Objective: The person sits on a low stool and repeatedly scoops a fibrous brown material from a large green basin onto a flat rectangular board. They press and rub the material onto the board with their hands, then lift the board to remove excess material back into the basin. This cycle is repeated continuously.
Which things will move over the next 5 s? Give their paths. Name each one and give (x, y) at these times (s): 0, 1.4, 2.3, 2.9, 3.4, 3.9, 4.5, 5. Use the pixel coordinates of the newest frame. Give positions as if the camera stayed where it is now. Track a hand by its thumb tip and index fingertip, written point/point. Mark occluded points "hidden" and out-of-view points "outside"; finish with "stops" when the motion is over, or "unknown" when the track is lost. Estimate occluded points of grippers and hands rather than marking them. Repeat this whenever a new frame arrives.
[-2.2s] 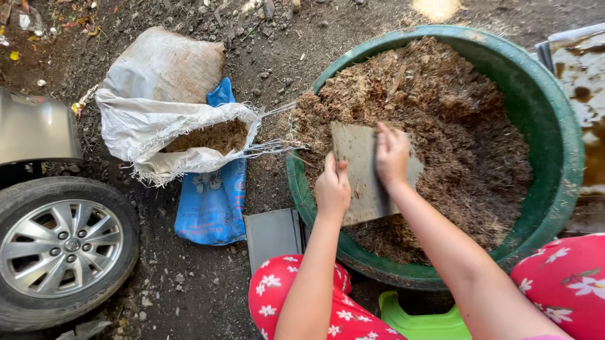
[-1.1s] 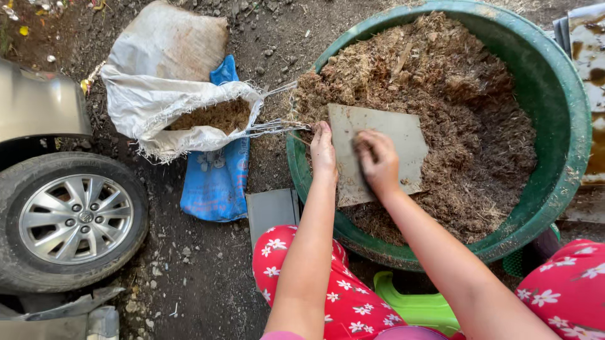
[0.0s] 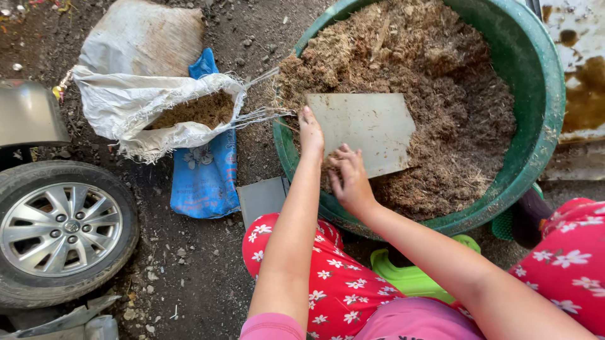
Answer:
grey metal sheet: (361, 134) (346, 163) (352, 155) (353, 144) (361, 136) (373, 110) (339, 131) (360, 137)
left hand: (305, 104)/(305, 106) (292, 156)/(285, 158) (295, 151)/(290, 153) (305, 136)/(294, 129) (315, 122)/(304, 111) (319, 122)/(337, 117) (297, 135)/(291, 125) (292, 140)/(303, 133)
right hand: (331, 172)/(332, 162) (384, 109)/(389, 102) (395, 162)/(414, 143) (376, 126)/(381, 117) (417, 116)/(420, 88) (418, 159)/(427, 140) (403, 128)/(414, 111) (314, 158)/(311, 138)

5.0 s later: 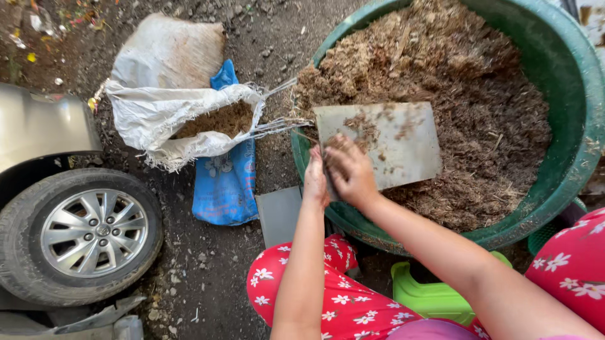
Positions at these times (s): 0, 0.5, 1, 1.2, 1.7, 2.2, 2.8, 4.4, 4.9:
grey metal sheet: (380, 146) (381, 145) (381, 145) (384, 142) (386, 136) (364, 153) (362, 162) (261, 139) (240, 247)
left hand: (311, 150)/(321, 142) (322, 142)/(333, 140) (339, 148)/(338, 138) (328, 144)/(343, 131) (307, 135)/(340, 123) (316, 157)/(307, 152) (317, 177)/(310, 178) (219, 146)/(218, 141) (223, 290)/(234, 283)
right hand: (333, 169)/(330, 149) (392, 137)/(391, 133) (428, 113)/(430, 105) (394, 116)/(394, 108) (367, 179)/(359, 161) (360, 147)/(366, 132) (415, 144)/(428, 133) (475, 87)/(472, 59) unknown

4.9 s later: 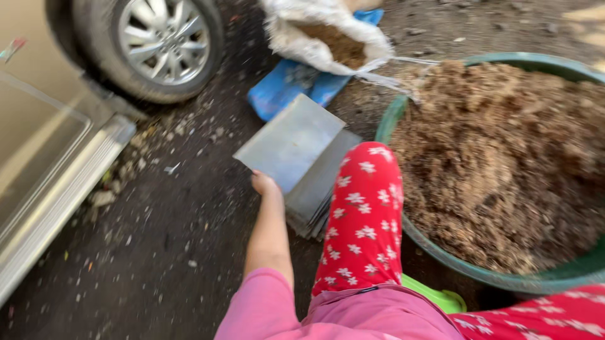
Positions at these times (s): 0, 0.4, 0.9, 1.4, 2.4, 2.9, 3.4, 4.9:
grey metal sheet: (289, 144) (312, 168) (323, 155) stops
left hand: (248, 162)/(254, 166) (283, 194)/(286, 194) (340, 72)/(322, 51) (453, 124)/(454, 89) (445, 128)/(445, 95) (438, 130)/(441, 97) (436, 131)/(439, 99) (449, 139)/(453, 107)

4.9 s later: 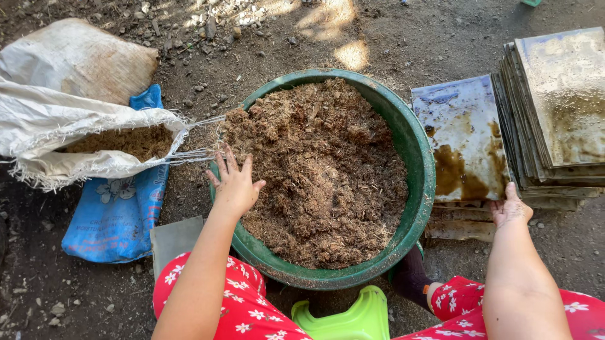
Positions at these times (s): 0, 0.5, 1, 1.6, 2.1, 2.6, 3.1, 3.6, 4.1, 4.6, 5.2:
oil-stained metal sheet: (460, 139) hidden hidden (268, 169) (218, 174) (243, 164) (297, 184) (308, 205) (307, 203) (299, 187) (301, 183)
handful of brown sawdust: hidden hidden hidden hidden hidden hidden (350, 182) (313, 193) (357, 196) (325, 202) (331, 152)
left hand: (264, 182)/(249, 154) (261, 174)/(242, 147) (257, 154)/(246, 144) (201, 168)/(203, 166) (164, 179)/(162, 180) (191, 171)/(189, 172) (252, 184)/(250, 184) (267, 203)/(263, 207) (273, 202)/(271, 208) (266, 188)/(262, 190) (281, 192)/(276, 190)

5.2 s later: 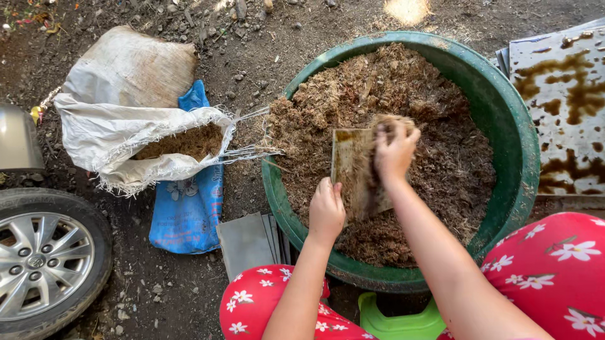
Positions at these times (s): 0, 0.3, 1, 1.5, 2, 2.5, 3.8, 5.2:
oil-stained metal sheet: (359, 174) (370, 186) (367, 146) (367, 149) (365, 148) (363, 160) (366, 154) (355, 168)
handful of brown sawdust: (390, 129) (422, 144) (357, 147) (360, 163) (352, 163) (383, 118) (348, 150) (347, 186)
left hand: (338, 186)/(332, 183) (338, 209)/(331, 204) (329, 154)/(330, 147) (329, 153)/(332, 147) (325, 160)/(329, 148) (328, 162)/(332, 158) (323, 159)/(327, 158) (306, 178)/(303, 169)
right hand: (382, 131)/(391, 125) (419, 143)/(430, 143) (353, 151)/(356, 136) (351, 169)/(350, 156) (346, 173)/(344, 159) (376, 120)/(382, 117) (342, 163)/(346, 154) (344, 195)/(345, 187)

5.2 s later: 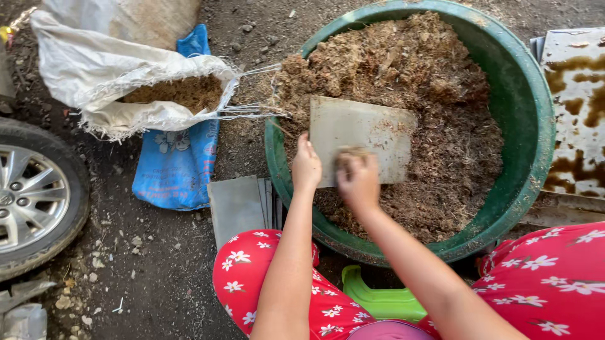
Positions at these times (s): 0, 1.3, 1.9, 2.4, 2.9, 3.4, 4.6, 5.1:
oil-stained metal sheet: (362, 142) (320, 154) (326, 147) (326, 149) (331, 143) (347, 144) (357, 169) (365, 165)
handful of brown sawdust: (351, 159) hidden (307, 151) (338, 139) (372, 126) (407, 112) (357, 124) hidden
left hand: (311, 144)/(308, 135) (274, 180)/(266, 176) (282, 175)/(273, 173) (290, 173)/(283, 172) (293, 165)/(284, 163) (303, 158)/(295, 155) (312, 180)/(304, 177) (313, 177)/(306, 175)
right hand: (346, 168)/(348, 159) (379, 136)/(377, 120) (302, 167)/(297, 149) (389, 94)/(401, 64) (401, 141)/(412, 121) (390, 130)/(402, 112) (358, 140)/(362, 120) (432, 151)/(444, 136)

